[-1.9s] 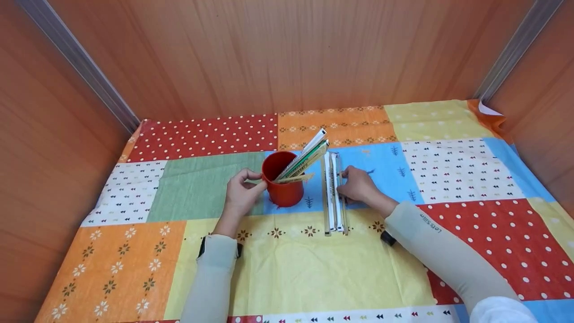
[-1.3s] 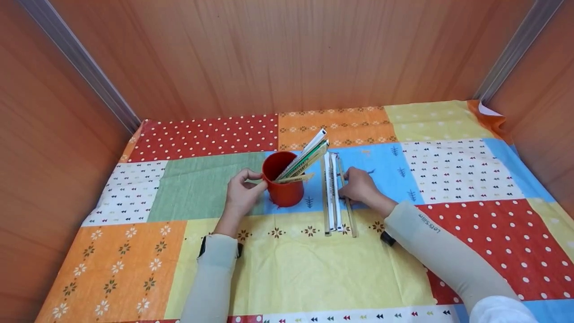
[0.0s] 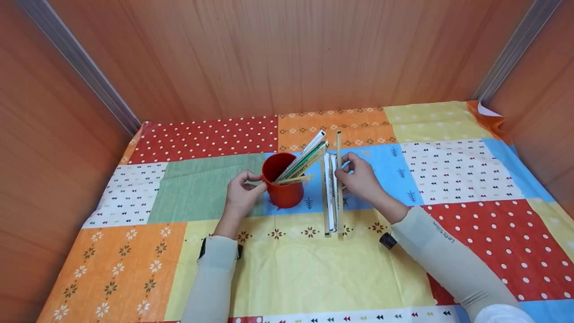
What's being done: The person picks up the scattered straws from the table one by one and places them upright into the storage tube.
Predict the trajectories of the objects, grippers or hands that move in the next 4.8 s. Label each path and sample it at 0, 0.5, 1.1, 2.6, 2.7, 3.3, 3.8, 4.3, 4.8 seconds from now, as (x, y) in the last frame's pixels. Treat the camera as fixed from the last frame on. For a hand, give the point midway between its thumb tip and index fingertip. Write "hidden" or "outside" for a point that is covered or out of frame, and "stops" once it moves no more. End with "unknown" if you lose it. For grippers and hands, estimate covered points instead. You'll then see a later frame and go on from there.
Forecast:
brown paper-wrapped straw: (340, 184) (351, 190) (346, 187) (329, 151) (324, 154) (308, 166) stops
right hand: (332, 169) (331, 171) (330, 164) (322, 154) (319, 157) (318, 171) (326, 178) (328, 184) (330, 185)

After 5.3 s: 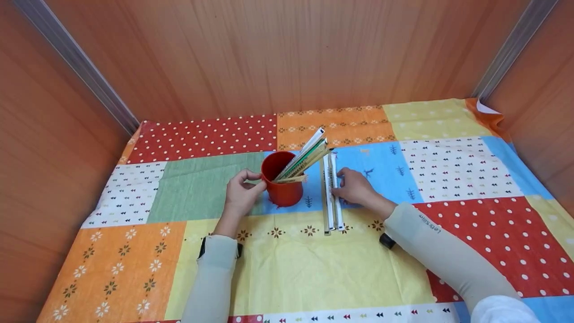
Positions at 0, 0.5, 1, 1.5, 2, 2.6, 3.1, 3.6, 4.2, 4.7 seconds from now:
white paper-wrapped straw: (336, 190) (342, 191) (346, 191) (341, 183) (335, 177) (332, 165) (337, 157) (343, 147) (338, 146) (325, 153)
right hand: (331, 184) (335, 184) (337, 187) (332, 176) (329, 171) (327, 165) (330, 156) (335, 148) (330, 148) (317, 159)

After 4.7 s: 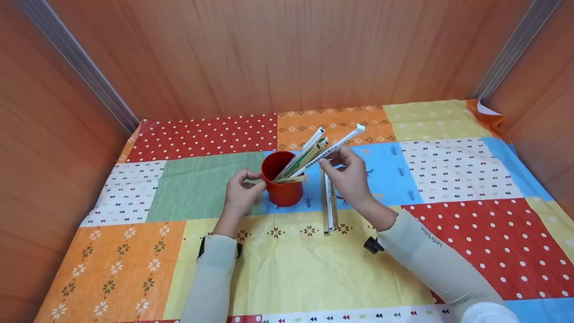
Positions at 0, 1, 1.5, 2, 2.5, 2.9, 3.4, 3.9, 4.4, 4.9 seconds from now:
white paper-wrapped straw: (326, 153) (313, 165) (305, 166) stops
brown paper-wrapped straw: (334, 190) (334, 190) (334, 190) (334, 190) (334, 190) (334, 190) (334, 190) (338, 190) (339, 188) (336, 178)
right hand: (317, 159) (315, 167) (315, 167) (322, 176) (324, 179) (325, 181) (329, 183) (331, 185) (332, 181) (330, 168)

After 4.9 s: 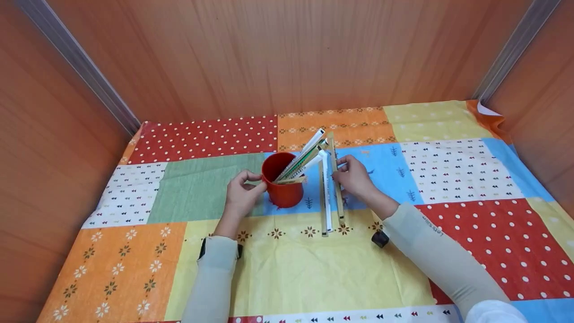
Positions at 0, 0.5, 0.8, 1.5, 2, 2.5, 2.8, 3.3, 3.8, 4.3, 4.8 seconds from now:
brown paper-wrapped straw: (336, 179) (342, 151) (354, 127) (347, 110) (320, 116) (302, 123) (298, 126) (295, 154) stops
right hand: (330, 169) (340, 147) (350, 130) (344, 110) (312, 122) (296, 129) (293, 130) (307, 124) (329, 121) (323, 145) (321, 169)

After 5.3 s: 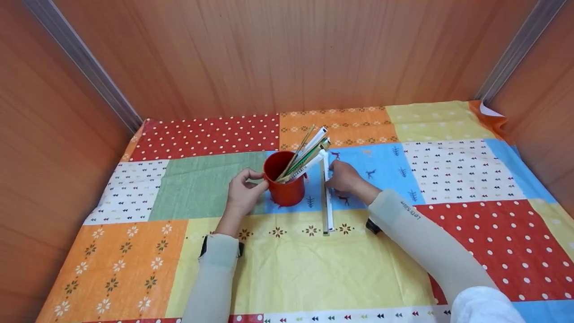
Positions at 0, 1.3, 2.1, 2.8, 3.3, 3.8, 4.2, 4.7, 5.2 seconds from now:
white paper-wrapped straw: (328, 191) (335, 188) (335, 146) (347, 115) (358, 104) (365, 104) (346, 115) (318, 129) (303, 145)
right hand: (324, 179) (326, 171) (330, 133) (343, 109) (352, 104) (358, 104) (339, 114) (316, 127) (301, 141)

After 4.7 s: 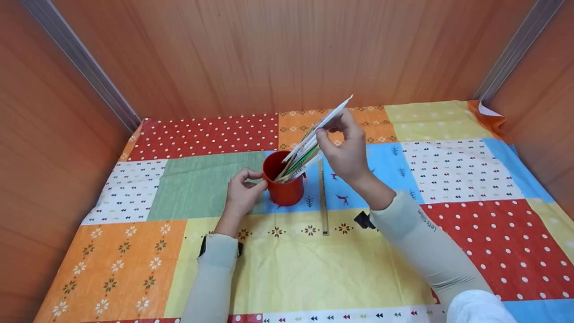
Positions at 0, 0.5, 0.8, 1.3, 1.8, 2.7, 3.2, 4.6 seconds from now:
white paper-wrapped straw: (317, 128) (302, 145) (297, 152) (304, 154) stops
brown paper-wrapped straw: (323, 196) (323, 196) (323, 196) (323, 196) (323, 196) (323, 195) (325, 196) (326, 179)
right hand: (315, 126) (300, 141) (299, 142) (314, 134) (322, 144) (318, 182) (318, 186) (318, 159)

